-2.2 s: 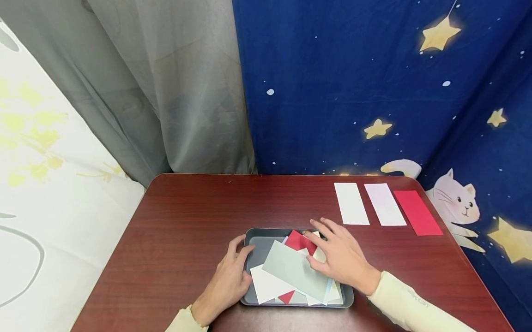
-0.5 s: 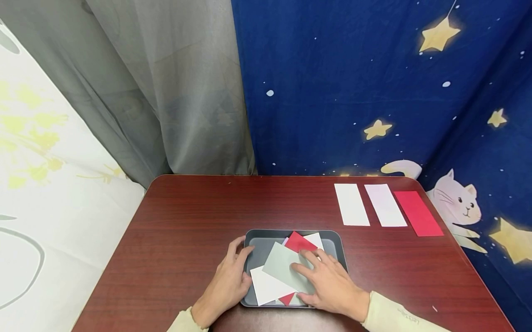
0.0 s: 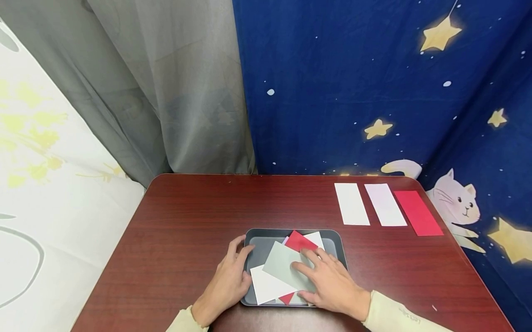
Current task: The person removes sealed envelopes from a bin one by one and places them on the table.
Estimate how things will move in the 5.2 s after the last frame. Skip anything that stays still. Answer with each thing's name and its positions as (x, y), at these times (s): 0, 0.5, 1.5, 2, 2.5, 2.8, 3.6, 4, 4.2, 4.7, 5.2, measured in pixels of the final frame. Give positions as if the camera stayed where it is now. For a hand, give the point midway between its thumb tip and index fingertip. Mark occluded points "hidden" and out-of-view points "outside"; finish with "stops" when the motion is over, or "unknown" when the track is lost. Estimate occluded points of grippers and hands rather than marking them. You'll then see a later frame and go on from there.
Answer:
pale gray-green envelope: (298, 270) (298, 266) (325, 248) (342, 242) (359, 246) (364, 255) (366, 265) stops
right hand: (291, 280) (293, 276) (319, 256) (335, 248) (352, 248) (354, 255) (351, 263) (349, 254) (342, 249) (308, 260) (288, 284)

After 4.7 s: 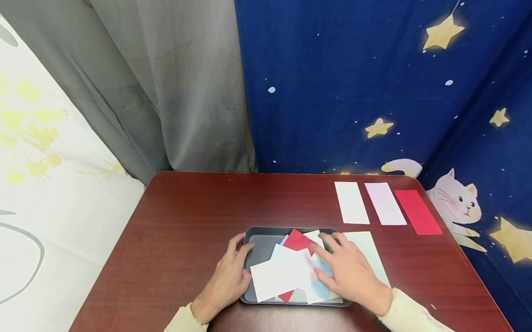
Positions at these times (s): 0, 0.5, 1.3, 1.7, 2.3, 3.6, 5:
pale pinkish-white envelope: (283, 274) (283, 274) (283, 276) (284, 277) (292, 267) (349, 245) (402, 260)
right hand: (308, 258) (287, 283) (282, 285) (282, 285) (290, 275) (343, 254) (391, 261)

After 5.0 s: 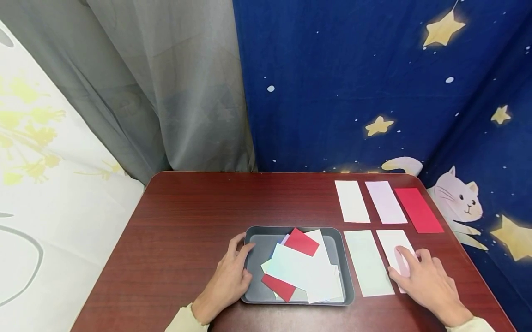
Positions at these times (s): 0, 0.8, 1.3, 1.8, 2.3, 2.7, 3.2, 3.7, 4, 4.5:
light blue envelope: (302, 270) (302, 270) (302, 270) (302, 270) (302, 270) (300, 270) (301, 270) (302, 270) (304, 267) (313, 260)
right hand: (391, 260) (388, 258) (362, 252) (332, 251) (303, 262) (290, 271) (288, 274) (290, 273) (293, 270) (304, 263)

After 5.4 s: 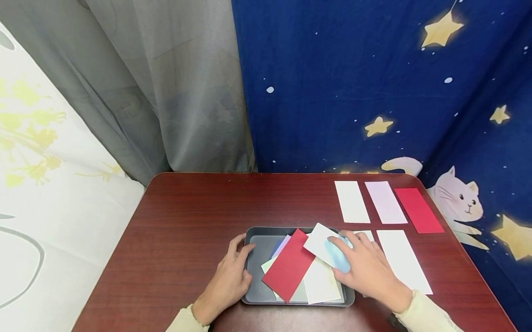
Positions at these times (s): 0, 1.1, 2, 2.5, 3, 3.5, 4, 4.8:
light blue envelope: (335, 251) (389, 248) (434, 260) (445, 267) stops
right hand: (328, 255) (384, 253) (426, 258) (434, 265) (433, 263) (397, 251) (350, 250) (329, 256)

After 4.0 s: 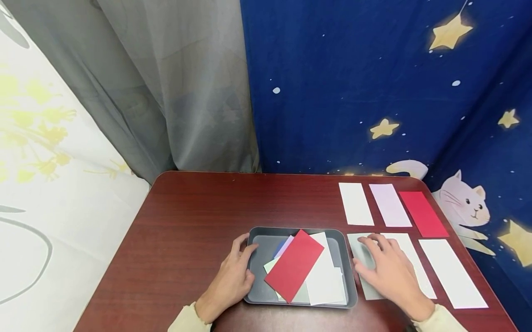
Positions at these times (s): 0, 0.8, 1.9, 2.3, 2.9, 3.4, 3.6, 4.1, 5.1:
red envelope: (294, 265) (294, 265) (294, 265) (305, 259) (305, 260) (305, 259) (303, 254) (279, 233) (233, 207)
left hand: (248, 259) (248, 256) (298, 265) (301, 266) (300, 265) (299, 267) (296, 264) (278, 238) (234, 203)
right hand: (353, 251) (332, 257) stops

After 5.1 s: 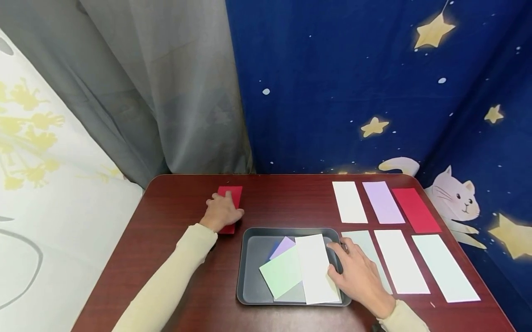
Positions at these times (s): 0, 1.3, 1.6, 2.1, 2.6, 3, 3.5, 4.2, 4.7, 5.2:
cream envelope: (316, 268) (316, 268) (316, 268) (316, 268) (316, 268) (315, 267) (316, 267) (311, 262) (301, 249) (286, 228)
left hand: (229, 204) (230, 206) (248, 208) (298, 244) (308, 278) (311, 283) (314, 282) (310, 278) (306, 261) (292, 236)

